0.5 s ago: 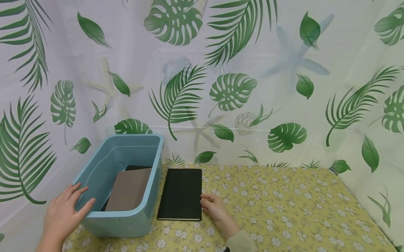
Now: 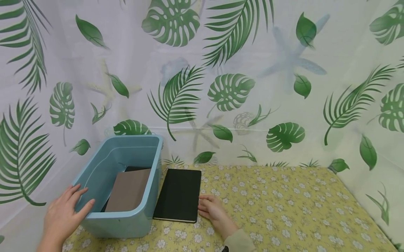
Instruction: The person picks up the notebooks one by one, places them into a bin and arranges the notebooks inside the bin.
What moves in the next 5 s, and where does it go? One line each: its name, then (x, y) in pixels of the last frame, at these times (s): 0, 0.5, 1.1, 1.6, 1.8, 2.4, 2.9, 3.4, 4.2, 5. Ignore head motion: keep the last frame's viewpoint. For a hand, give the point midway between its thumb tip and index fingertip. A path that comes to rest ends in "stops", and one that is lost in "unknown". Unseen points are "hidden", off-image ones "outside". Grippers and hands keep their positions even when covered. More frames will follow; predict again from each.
black notebook: (179, 195) (179, 194) (179, 192) (178, 190) (177, 190) (177, 190) (179, 188) (184, 185) (189, 181) (185, 171)
right hand: (206, 192) (207, 190) (202, 190) (193, 187) (192, 187) (194, 187) (196, 186) (202, 184) (209, 181) (207, 172)

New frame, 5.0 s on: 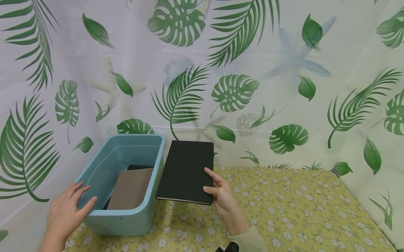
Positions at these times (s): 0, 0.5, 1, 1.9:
black notebook: (187, 171) (179, 166) (161, 162) (135, 168)
right hand: (210, 172) (203, 168) (185, 161) (154, 160)

